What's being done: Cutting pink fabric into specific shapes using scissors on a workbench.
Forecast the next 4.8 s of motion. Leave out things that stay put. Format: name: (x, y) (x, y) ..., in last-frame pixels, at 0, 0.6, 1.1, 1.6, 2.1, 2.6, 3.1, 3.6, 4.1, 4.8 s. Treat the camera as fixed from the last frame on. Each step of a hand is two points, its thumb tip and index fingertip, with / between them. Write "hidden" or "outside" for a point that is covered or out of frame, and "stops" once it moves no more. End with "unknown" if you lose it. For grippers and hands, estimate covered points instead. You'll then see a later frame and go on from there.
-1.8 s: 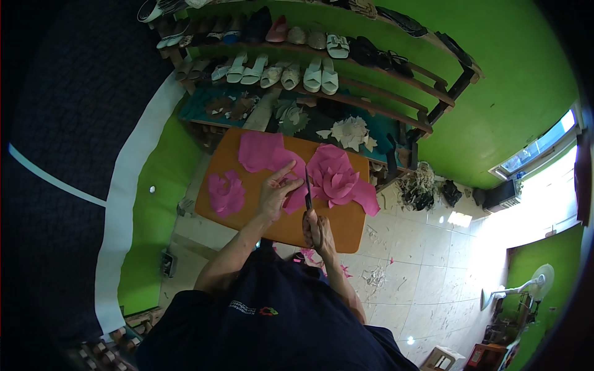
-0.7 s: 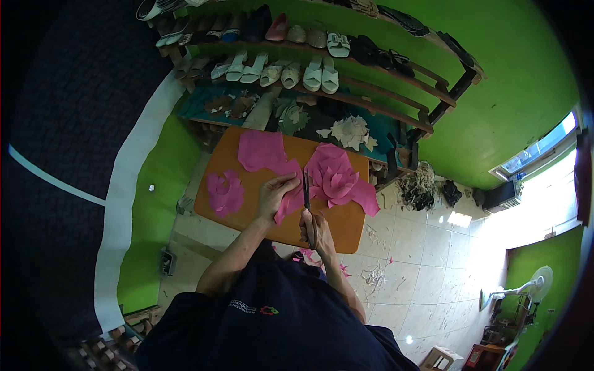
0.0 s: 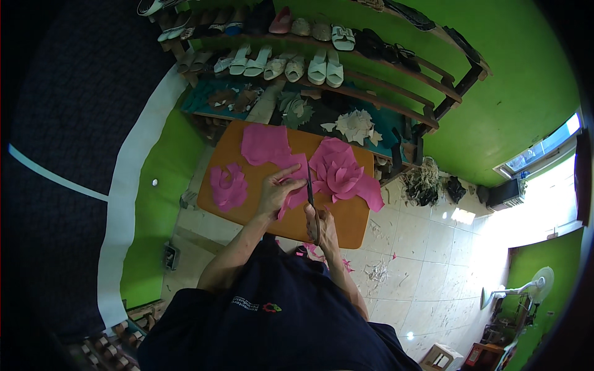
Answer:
dark metal scissors: (312, 202) (309, 204) (310, 208) (312, 212) (309, 207) (312, 204) (314, 204) (316, 207) (311, 220) (309, 222)
left hand: (301, 183)/(300, 166) (297, 177)/(292, 158) (294, 183)/(294, 159) (291, 182)/(292, 159) (296, 191)/(296, 164) (301, 187)/(298, 166) (304, 187)/(299, 168) (307, 184)/(303, 170) (288, 192)/(294, 182) (286, 203)/(296, 194)
right hand: (306, 205)/(312, 224) (304, 209)/(313, 230) (303, 211)/(315, 229) (307, 218)/(322, 238) (305, 212)/(312, 234) (312, 209)/(311, 229) (315, 207)/(312, 229) (315, 210)/(312, 232) (311, 224)/(311, 240) (303, 227)/(314, 240)

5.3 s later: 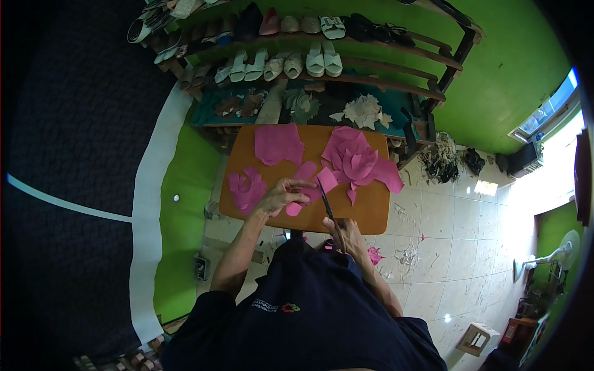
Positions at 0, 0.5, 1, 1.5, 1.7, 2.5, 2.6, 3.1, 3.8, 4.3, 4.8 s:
dark metal scissors: (329, 213) (331, 223) (334, 231) (334, 230) (339, 228) (347, 225) (350, 226) (351, 195) (343, 190) (329, 191) (330, 190)
pink fabric piece: (311, 184) (311, 188) (311, 184) (311, 184) (311, 183) (309, 218) (314, 221) (326, 223) (296, 163) (298, 156) (299, 158)
small rounded pink fabric cutout: (293, 209) (291, 213) (248, 213) (257, 186) hidden hidden hidden hidden hidden hidden hidden
left hand: (307, 200)/(315, 188) (301, 214)/(309, 192) (261, 198)/(252, 185) (268, 189)/(267, 179) (296, 194)/(300, 192) (313, 201)/(316, 193) (320, 204)/(322, 197) (321, 212)/(322, 207) (306, 172)/(302, 160) (318, 161)/(308, 148) (320, 165)/(309, 152)
right hand: (322, 221)/(335, 230) (323, 229)/(332, 234) (327, 232)/(333, 246) (327, 230)/(333, 241) (332, 230)/(338, 242) (340, 231)/(345, 242) (338, 227)/(345, 237) (334, 209)/(343, 208) (336, 195)/(338, 203) (319, 195)/(327, 208) (319, 193)/(328, 209)

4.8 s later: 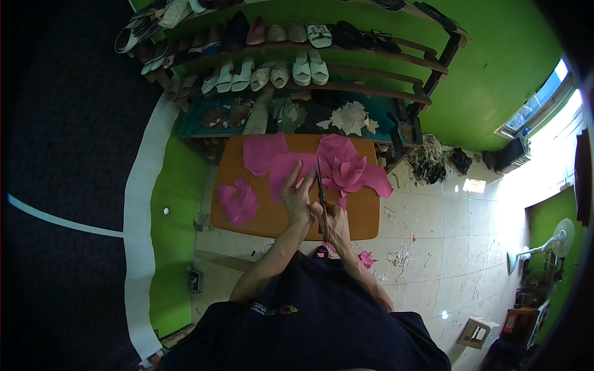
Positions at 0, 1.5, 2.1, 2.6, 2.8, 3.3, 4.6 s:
dark metal scissors: (322, 199) (323, 210) (324, 209) (327, 210) (326, 213) (325, 211) (329, 203)
pink fabric piece: (291, 170) (294, 166) (299, 165) (306, 170) (302, 167) (307, 175) (306, 171)
left hand: (312, 176)/(300, 163) (307, 185)/(305, 166) (311, 183)/(307, 164) (311, 183)/(305, 164) (308, 187)/(307, 164) (310, 198)/(312, 170) (315, 184)/(308, 163)
right hand: (312, 204)/(321, 218) (313, 219)/(326, 229) (315, 218)/(329, 232) (321, 217)/(331, 233) (323, 219)/(330, 234) (321, 218)/(330, 231) (330, 207)/(331, 226)

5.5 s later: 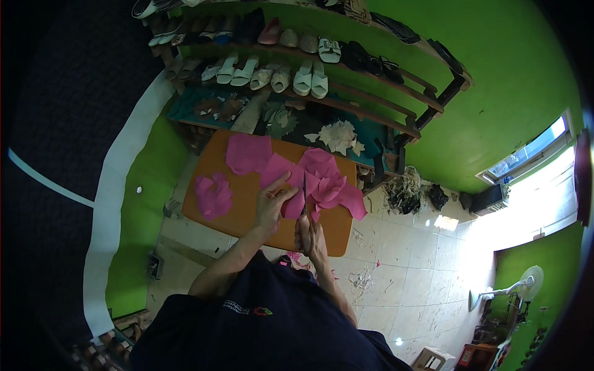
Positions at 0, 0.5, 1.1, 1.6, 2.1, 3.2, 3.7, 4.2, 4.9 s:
dark metal scissors: (306, 211) (308, 205) (307, 208) (305, 214) (297, 216) stops
pink fabric piece: (286, 182) (286, 187) (283, 185) (274, 191) (278, 192) (275, 190) (281, 194) (280, 196) (288, 198)
left hand: (294, 192)/(289, 174) (297, 199)/(292, 180) (289, 198)/(289, 179) (282, 190)/(281, 179) (288, 196)/(285, 179) (280, 197)/(282, 169) (285, 200)/(287, 172) (284, 197)/(284, 172) (291, 197)/(285, 173)
right hand: (302, 214)/(299, 232) (305, 206)/(302, 227) (302, 210)/(306, 229) (300, 218)/(305, 235) (290, 218)/(292, 232) (294, 224)/(308, 245) (294, 225)/(298, 245) (294, 226)/(302, 247) (298, 221)/(298, 239)

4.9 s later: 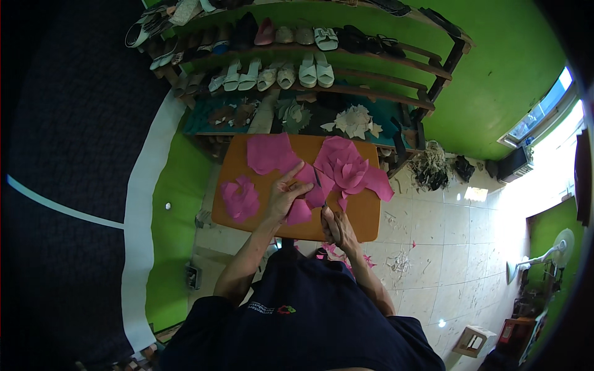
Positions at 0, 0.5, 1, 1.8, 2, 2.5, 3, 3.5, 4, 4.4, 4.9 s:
dark metal scissors: (325, 206) (324, 209) (332, 208) (320, 217) (319, 218) (319, 220) (319, 219) (324, 218) (313, 219) stops
pink fabric piece: (310, 188) (312, 189) (291, 194) (299, 197) (298, 197) (294, 197) (298, 203) (291, 185) (288, 170) (297, 174) (297, 174)
left hand: (312, 187)/(303, 164) (316, 187)/(306, 165) (298, 196)/(306, 190) (296, 198)/(305, 190) (295, 197)/(304, 189) (291, 199)/(300, 191) (294, 204)/(305, 197) (285, 184)/(282, 169) (289, 188)/(289, 172) (298, 193)/(300, 171) (297, 195)/(302, 172)
right hand: (323, 209)/(326, 227) (321, 207)/(324, 227) (329, 212)/(332, 231) (313, 223)/(320, 233) (312, 223)/(321, 231) (310, 226)/(323, 238) (311, 225)/(323, 236) (314, 223)/(326, 237) (307, 230)/(317, 239) (307, 229)/(317, 233) (306, 229)/(317, 233)

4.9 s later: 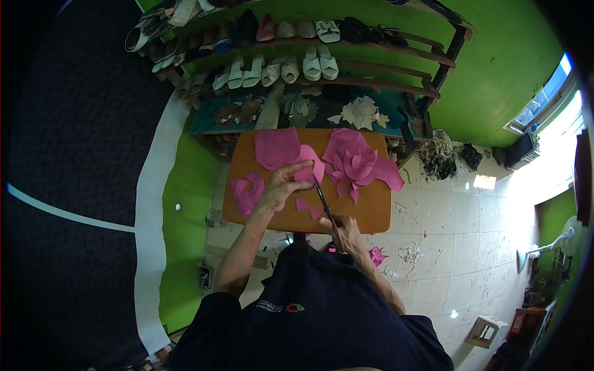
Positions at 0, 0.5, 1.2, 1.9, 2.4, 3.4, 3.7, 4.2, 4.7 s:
pink fabric piece: (308, 166) (307, 165) (310, 171) (317, 182) (316, 181) (323, 182) (323, 180) (321, 179) (318, 193)
left hand: (309, 187)/(312, 164) (308, 183)/(310, 161) (314, 187)/(314, 162) (314, 193)/(318, 167) (309, 188)/(314, 167) (313, 185)/(316, 166) (314, 185)/(313, 165) (308, 186)/(316, 166) (304, 197)/(319, 180)
right hand: (319, 221)/(329, 225) (319, 222)/(332, 231) (323, 215)/(338, 230) (324, 212)/(333, 226) (325, 214)/(334, 228) (330, 210)/(339, 228) (330, 209)/(339, 226) (333, 212)/(342, 231) (328, 217)/(335, 235)

